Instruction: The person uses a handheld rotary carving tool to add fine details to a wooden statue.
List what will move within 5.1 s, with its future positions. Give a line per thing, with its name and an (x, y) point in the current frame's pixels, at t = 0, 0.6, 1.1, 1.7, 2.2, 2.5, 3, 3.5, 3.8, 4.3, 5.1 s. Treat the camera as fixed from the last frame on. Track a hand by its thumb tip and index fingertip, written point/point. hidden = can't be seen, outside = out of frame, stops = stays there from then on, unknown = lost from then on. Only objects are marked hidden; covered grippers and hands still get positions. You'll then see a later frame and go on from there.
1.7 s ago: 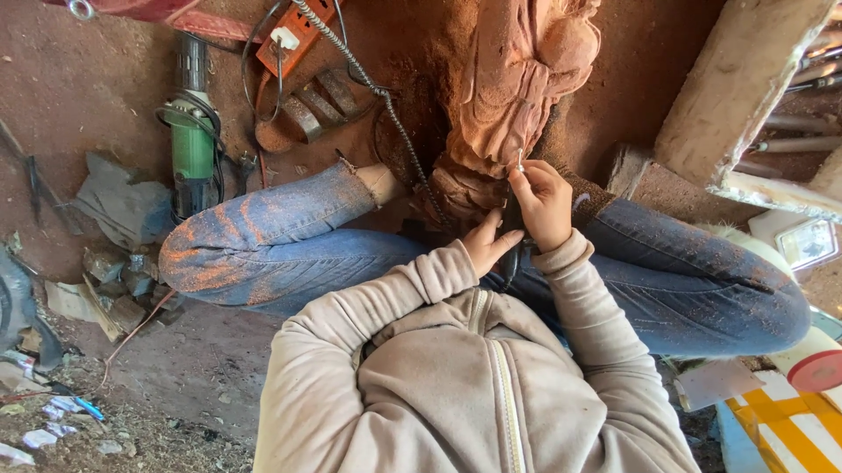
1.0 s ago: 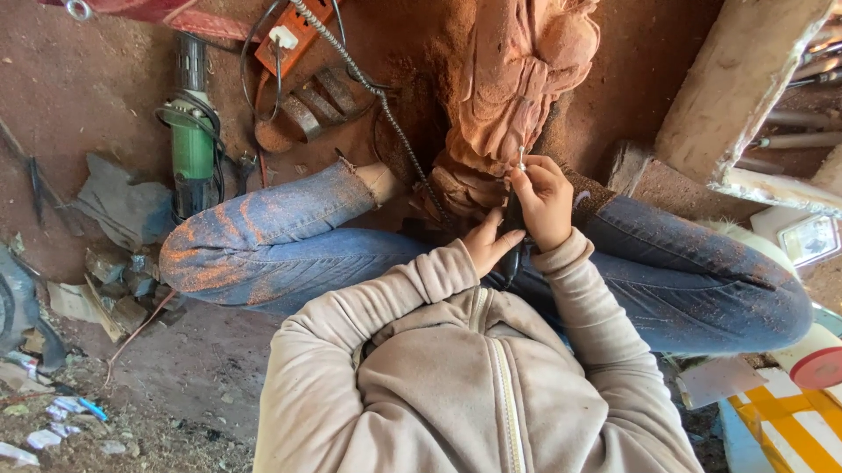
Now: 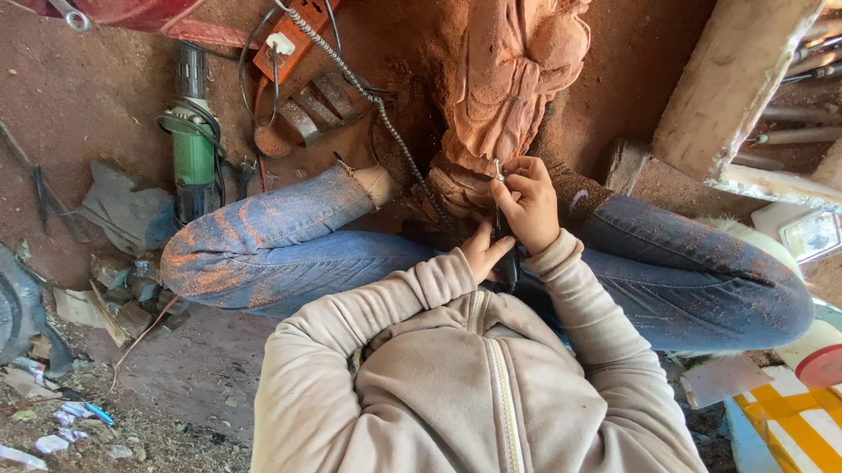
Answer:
black rotary carving tool: (504, 226) (505, 226) (508, 224) (504, 224) (504, 224) (508, 218) (506, 212) (505, 208) (508, 212) (507, 199) (473, 120)
carved wooden statue: (501, 95) (501, 95) (501, 95) (501, 95) (501, 95) (501, 95) (501, 95) (501, 95) (501, 95) (501, 95) (529, 52)
left hand: (510, 236)/(502, 229) (514, 234)/(506, 217) (521, 235)/(504, 214) (514, 232)/(502, 212) (514, 231)/(504, 214) (515, 230)/(506, 210) (521, 224)/(513, 208) (517, 224)/(509, 204) (516, 229)/(509, 210) (508, 218)/(503, 210) (464, 139)/(496, 102)
right hand: (493, 181)/(503, 197) (496, 184)/(505, 197) (501, 180)/(511, 196) (494, 183)/(502, 195) (491, 183)/(503, 195) (498, 175)/(506, 189) (497, 164)/(504, 181) (497, 162)/(505, 180) (505, 167)/(513, 188) (521, 162)/(511, 179) (501, 113)/(485, 126)

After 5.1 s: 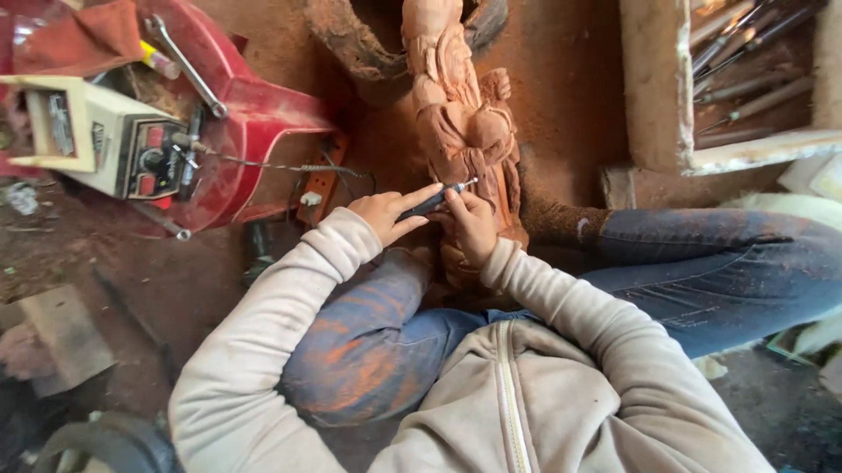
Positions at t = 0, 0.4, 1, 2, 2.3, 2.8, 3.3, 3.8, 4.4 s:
black rotary carving tool: (428, 202) (417, 195) (408, 192) (407, 191) (406, 190) (405, 192) (406, 191) (409, 194) (412, 206)
carved wooden statue: (463, 137) (440, 140) stops
left hand: (422, 220)/(437, 186) (410, 206)/(429, 176) (403, 207)/(417, 174) (401, 205)/(412, 172) (401, 205)/(410, 171) (401, 208)/(410, 173) (403, 208)/(412, 172) (406, 211)/(416, 176) (412, 220)/(422, 187)
right hand: (450, 189)/(443, 202) (444, 183)/(434, 198) (432, 181)/(421, 192) (433, 178)/(424, 188) (433, 178)/(426, 187) (433, 179)/(424, 192) (429, 172)/(421, 188) (433, 179)/(426, 194) (436, 191)/(429, 204)

